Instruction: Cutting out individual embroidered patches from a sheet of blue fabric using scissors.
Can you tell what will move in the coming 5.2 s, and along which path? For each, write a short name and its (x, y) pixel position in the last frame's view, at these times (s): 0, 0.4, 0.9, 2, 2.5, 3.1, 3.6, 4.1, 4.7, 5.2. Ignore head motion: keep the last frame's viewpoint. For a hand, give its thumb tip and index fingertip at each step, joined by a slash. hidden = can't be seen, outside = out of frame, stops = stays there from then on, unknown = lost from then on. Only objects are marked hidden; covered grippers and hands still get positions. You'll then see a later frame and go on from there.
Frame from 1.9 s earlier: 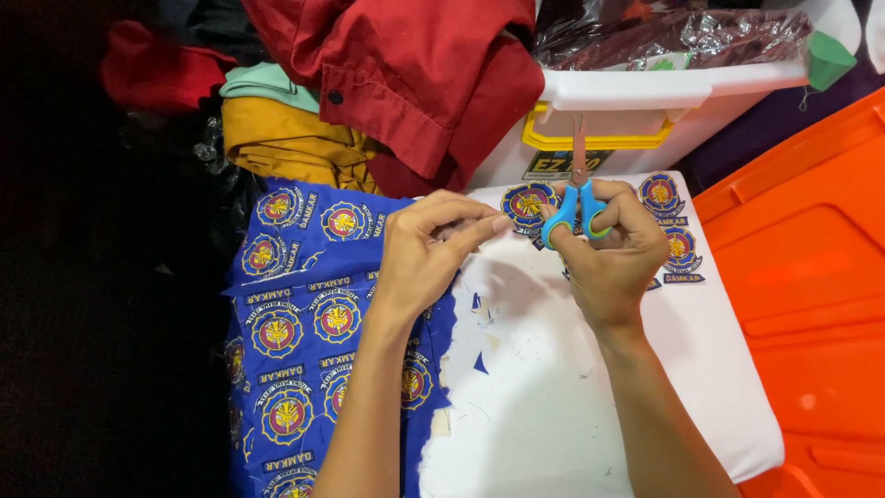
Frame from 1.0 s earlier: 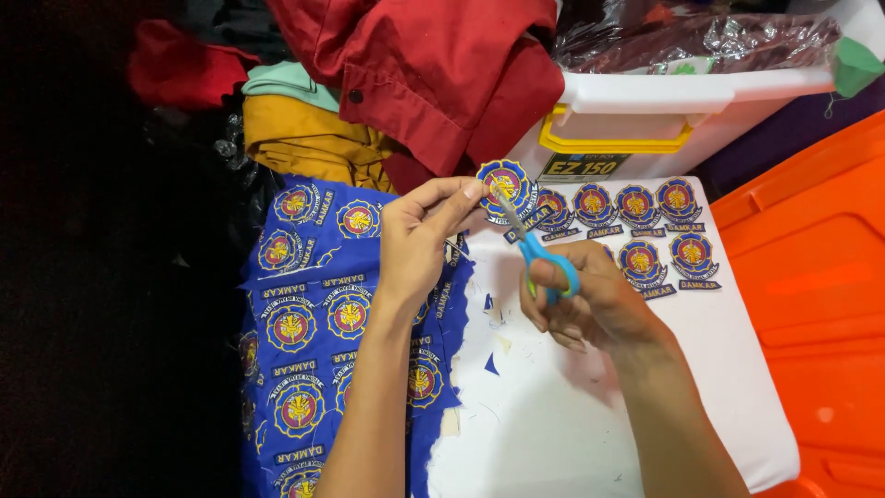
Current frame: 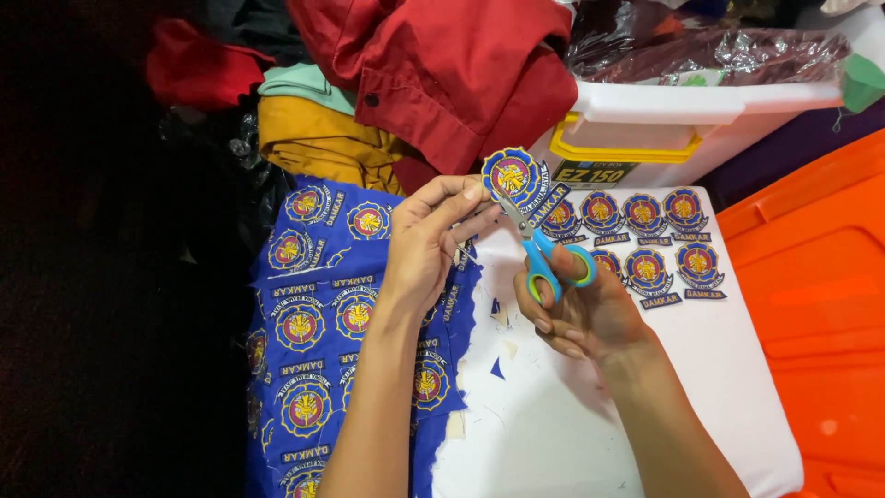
blue-handled scissors: (536, 239) (537, 243) (536, 242) (556, 234) (547, 229) (604, 199) (635, 190) (596, 202) (594, 204) (586, 209)
embroidered DAMKAR patch: (519, 184) (519, 183) (518, 182) (532, 196) (552, 200) (563, 225) (589, 213) (559, 229) (566, 236) (567, 248)
left hand: (479, 189)/(485, 186) (478, 189)/(485, 186) (474, 190)/(481, 191) (496, 189)/(502, 187) (529, 212)/(530, 207) (543, 232)/(544, 229) (545, 298)/(540, 253) (540, 232)/(532, 214) (540, 226)/(550, 222) (548, 246)/(547, 241)
right hand: (563, 242)/(545, 302) (567, 247)/(548, 305) (566, 244)/(547, 302) (563, 250)/(557, 296) (546, 241)/(549, 288) (571, 225)/(613, 250) (596, 206)/(634, 242) (561, 222)/(598, 254) (564, 228)/(595, 249) (572, 239)/(593, 251)

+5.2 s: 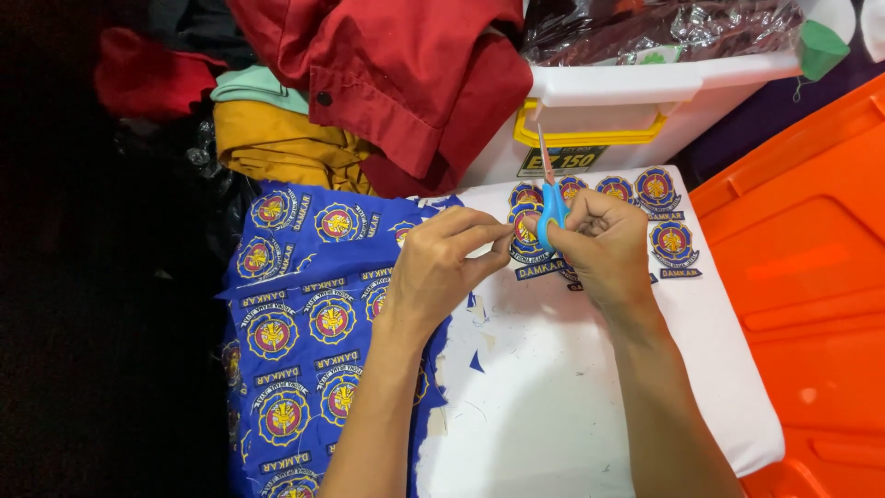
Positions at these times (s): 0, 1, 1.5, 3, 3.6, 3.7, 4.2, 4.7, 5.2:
blue-handled scissors: (552, 195) (555, 207) (494, 240) (515, 230) (575, 184) (583, 180) (586, 180) (576, 186) (584, 181)
embroidered DAMKAR patch: (534, 237) (490, 203) (471, 184) (470, 179) (528, 190) (535, 186) (538, 184) (515, 200) (539, 213)
left hand: (513, 236)/(511, 231) (458, 205)/(457, 204) (445, 193)/(442, 191) (446, 195)/(439, 188) (486, 213)/(486, 205) (485, 229)/(489, 221) (505, 258)/(488, 242) (491, 213)/(488, 204) (482, 215)/(487, 239)
right hand: (541, 226)/(561, 238) (524, 243)/(561, 265) (493, 265)/(510, 297) (516, 261)/(531, 288) (538, 208)/(577, 238) (546, 203)/(585, 234) (546, 199)/(587, 234) (531, 210)/(570, 242) (550, 206)/(593, 231)

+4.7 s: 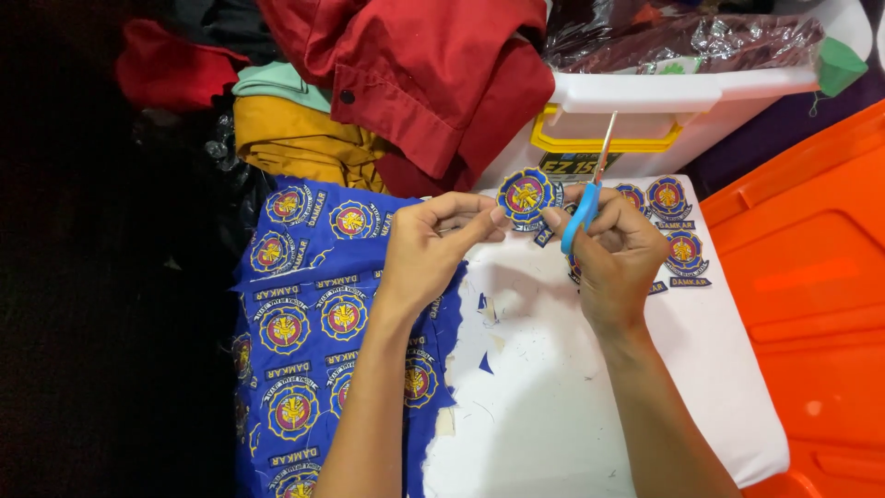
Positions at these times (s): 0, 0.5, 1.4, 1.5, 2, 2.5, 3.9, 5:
blue-handled scissors: (592, 191) (598, 187) (595, 191) (591, 193) (575, 201) (572, 203) (581, 193) (523, 229)
embroidered DAMKAR patch: (531, 202) (552, 217) (545, 217) (543, 219) (535, 217) (534, 218) (538, 219) (476, 190)
left hand: (507, 215)/(503, 206) (498, 216)/(502, 240) (512, 222)/(512, 211) (513, 224)/(512, 212) (504, 225)/(505, 212) (503, 224)/(507, 210) (514, 230)/(512, 210) (465, 188)/(460, 175)
right hand: (546, 212)/(584, 246) (563, 210)/(605, 236) (553, 212)/(597, 242) (549, 214)/(593, 247) (534, 225)/(580, 254) (549, 229)/(587, 254) (539, 214)/(583, 247) (530, 265)/(515, 283)

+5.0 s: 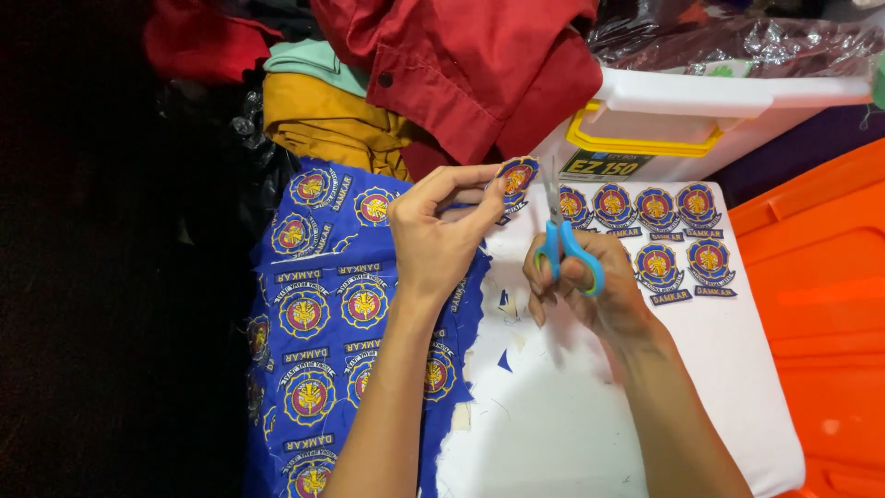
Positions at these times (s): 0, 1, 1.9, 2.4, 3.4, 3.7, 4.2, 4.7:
blue-handled scissors: (559, 228) (545, 233) (601, 205) (599, 207) (596, 208) (600, 205) (603, 204) (594, 208)
embroidered DAMKAR patch: (513, 185) (521, 187) (537, 226) (551, 222) (542, 229) stops
left hand: (502, 183)/(498, 169) (514, 187)/(504, 171) (549, 212)/(543, 183) (559, 218)/(559, 206) (554, 213)/(552, 205) (548, 222)/(544, 214) (545, 223)/(539, 207) (558, 219)/(552, 203)
right hand: (567, 266)/(544, 283) (568, 258)/(538, 297) (555, 227)/(604, 247) stops

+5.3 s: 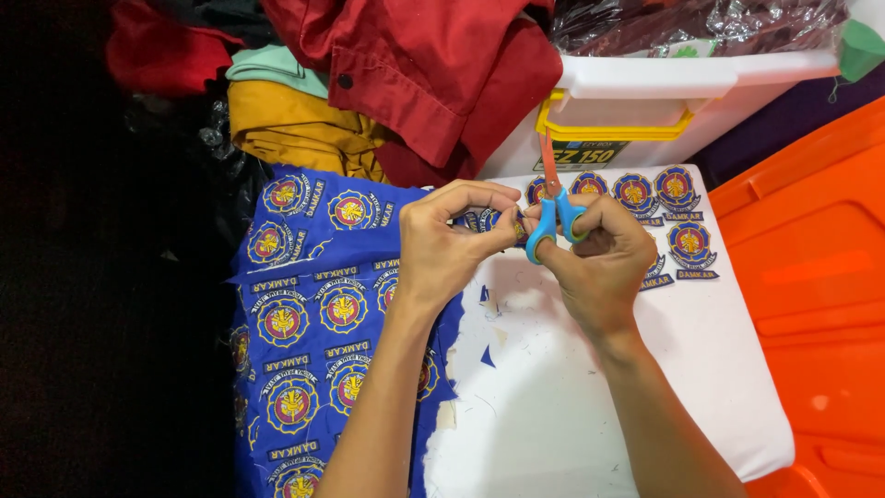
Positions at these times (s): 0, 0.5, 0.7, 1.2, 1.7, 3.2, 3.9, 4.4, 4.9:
blue-handled scissors: (555, 203) (563, 195) (567, 201) (525, 240) (528, 235) (579, 190) (584, 186) (577, 192) (582, 184)
embroidered DAMKAR patch: (505, 225) (509, 229) (500, 220) (485, 205) (486, 202) (526, 207) (535, 200) (533, 199) (535, 210)
left hand: (518, 210)/(514, 206) (519, 214)/(511, 204) (502, 203)/(495, 196) (479, 191)/(474, 179) (481, 190)/(473, 179) (524, 205)/(525, 193) (532, 208)/(532, 196) (527, 209)/(525, 197) (535, 201)/(524, 176)
right hand: (524, 227)/(571, 247) (523, 222)/(572, 245) (529, 233)/(570, 252) (523, 271)/(540, 300) (526, 267)/(542, 295) (536, 213)/(579, 245) (536, 210)/(579, 240) (533, 216)/(579, 246) (533, 209)/(583, 238)

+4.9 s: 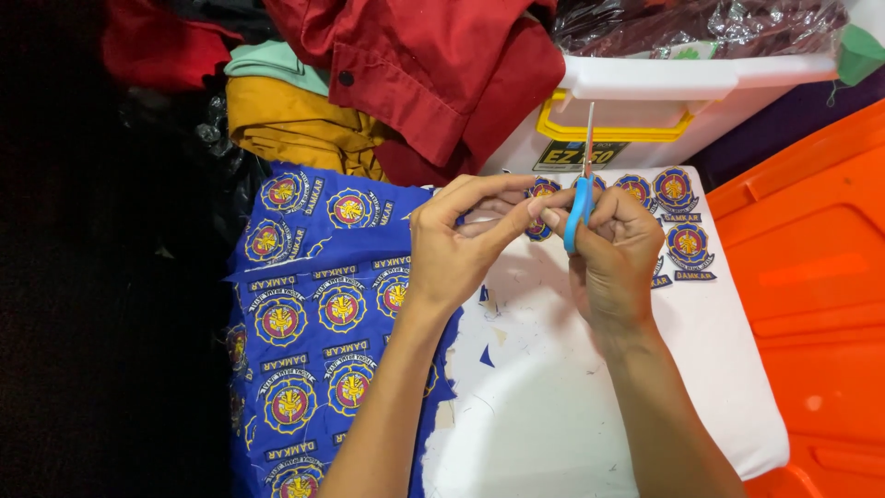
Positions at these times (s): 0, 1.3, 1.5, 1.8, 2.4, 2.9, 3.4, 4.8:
blue-handled scissors: (584, 185) (575, 185) (575, 186) (572, 188) (569, 188) (580, 183) (521, 215) (517, 219)
embroidered DAMKAR patch: (536, 210) (521, 240) (521, 241) (519, 242) (517, 243) (521, 235) (453, 192) (433, 170)
left hand: (537, 202)/(526, 177) (521, 211)/(521, 204) (521, 215)/(521, 204) (522, 219)/(518, 203) (517, 219)/(517, 206) (526, 231)/(521, 210) (472, 180)/(467, 171) (462, 185)/(452, 193)
right hand: (535, 210)/(585, 239) (537, 217)/(586, 237) (537, 214)/(583, 234) (534, 217)/(581, 236) (522, 215)/(576, 240) (534, 208)/(580, 236) (514, 250)/(543, 233) (518, 246)/(552, 248)

